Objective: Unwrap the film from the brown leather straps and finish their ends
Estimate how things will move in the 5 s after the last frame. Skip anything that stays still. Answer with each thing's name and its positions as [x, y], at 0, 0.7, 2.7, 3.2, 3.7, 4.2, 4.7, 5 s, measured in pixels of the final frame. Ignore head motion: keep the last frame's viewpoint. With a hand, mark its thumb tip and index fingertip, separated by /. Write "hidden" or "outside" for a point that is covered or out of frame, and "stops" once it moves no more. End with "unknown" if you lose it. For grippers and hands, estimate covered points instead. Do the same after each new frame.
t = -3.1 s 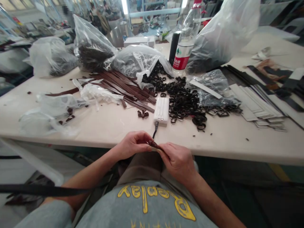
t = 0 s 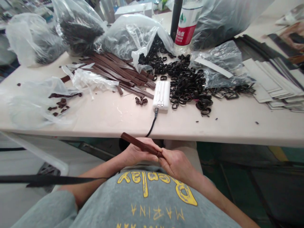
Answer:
brown leather strap: [144, 146] [141, 143] outside hidden hidden hidden hidden hidden
left hand: [158, 160]/[159, 151] [154, 157]/[155, 148] outside unknown

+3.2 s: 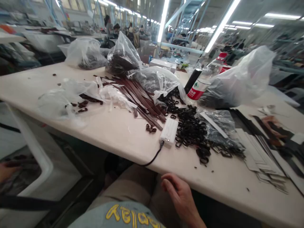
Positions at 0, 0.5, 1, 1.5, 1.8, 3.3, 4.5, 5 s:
brown leather strap: hidden hidden hidden hidden [153, 117] [172, 166] [155, 169] [153, 174]
right hand: [164, 181]/[161, 182] [190, 158]/[189, 157] [188, 161]/[186, 160] [159, 124]/[159, 125] [158, 123]/[158, 125] [199, 201]/[195, 183] [153, 170]/[152, 164] [154, 174]/[151, 171]

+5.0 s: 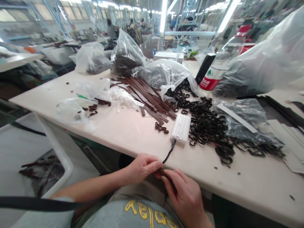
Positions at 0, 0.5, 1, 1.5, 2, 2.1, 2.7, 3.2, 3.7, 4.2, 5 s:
brown leather strap: [166, 177] [167, 182] [178, 175] [189, 170] [182, 165] [181, 166] [183, 170] [176, 169] [177, 170] [177, 170] [177, 172]
small brown leather loop: hidden hidden hidden [169, 131] [170, 153] [171, 156] [177, 165] [171, 162] [170, 161] [171, 162] [171, 163]
left hand: [163, 164]/[162, 175] [162, 180]/[162, 175] [166, 136]/[170, 132] [169, 134]/[167, 132] [173, 161]/[170, 155] [174, 164]/[169, 154] [179, 172]/[179, 164] [172, 162]/[172, 160] [170, 161]/[171, 159] [171, 164]/[173, 161] [174, 167]/[173, 163]

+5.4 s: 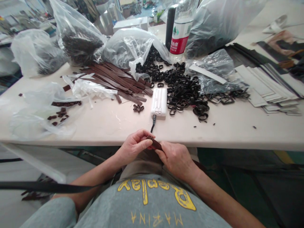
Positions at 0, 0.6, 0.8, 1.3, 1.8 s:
brown leather strap: [157, 144] [154, 149] [153, 149] [149, 146] [145, 144]
small brown leather loop: [152, 140] [156, 151] stops
left hand: [153, 141]/[153, 139] [158, 156]/[156, 152] [153, 151]/[153, 148] [154, 153]/[153, 147] [157, 156]/[156, 148]
right hand: [156, 148]/[160, 153] [156, 158]/[155, 163] [157, 160]/[159, 161] [155, 157]/[157, 160] [154, 153]/[156, 156]

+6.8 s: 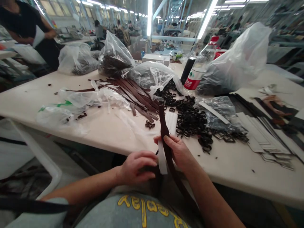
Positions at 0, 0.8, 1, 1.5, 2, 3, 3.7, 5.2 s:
brown leather strap: [169, 155] [172, 155] [176, 157] [171, 170] [174, 172] [171, 159] [170, 154] [157, 141]
clear plastic film sleeve: [145, 139] [149, 137] [147, 135] [145, 128] [152, 130] [151, 112] [154, 117] [151, 130]
left hand: [152, 172]/[156, 165] [161, 155]/[162, 160] [159, 148]/[156, 152] [155, 132]/[154, 137] [160, 135]/[160, 139] [167, 139]/[165, 141] [170, 149]/[171, 153] [151, 127]/[155, 127]
right hand: [163, 136]/[157, 139] [167, 132]/[161, 133] [172, 136]/[165, 137] [173, 177]/[180, 192] [176, 178]/[181, 193] [176, 168]/[170, 172] [171, 163]/[167, 173] [161, 155]/[158, 164]

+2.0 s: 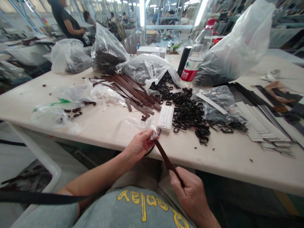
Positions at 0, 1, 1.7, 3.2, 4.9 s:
brown leather strap: [169, 165] [166, 152] [164, 148] [151, 135] [160, 148]
clear plastic film sleeve: [145, 124] [141, 105] [146, 111] [144, 124] [165, 160]
left hand: [154, 129]/[154, 133] [160, 133]/[159, 135] [164, 142]/[166, 147] [143, 121]/[149, 121] [159, 151]/[163, 145]
right hand: [171, 171]/[175, 185] [170, 161]/[165, 165] [166, 156]/[162, 166] [156, 149]/[154, 157] [177, 173]/[174, 164]

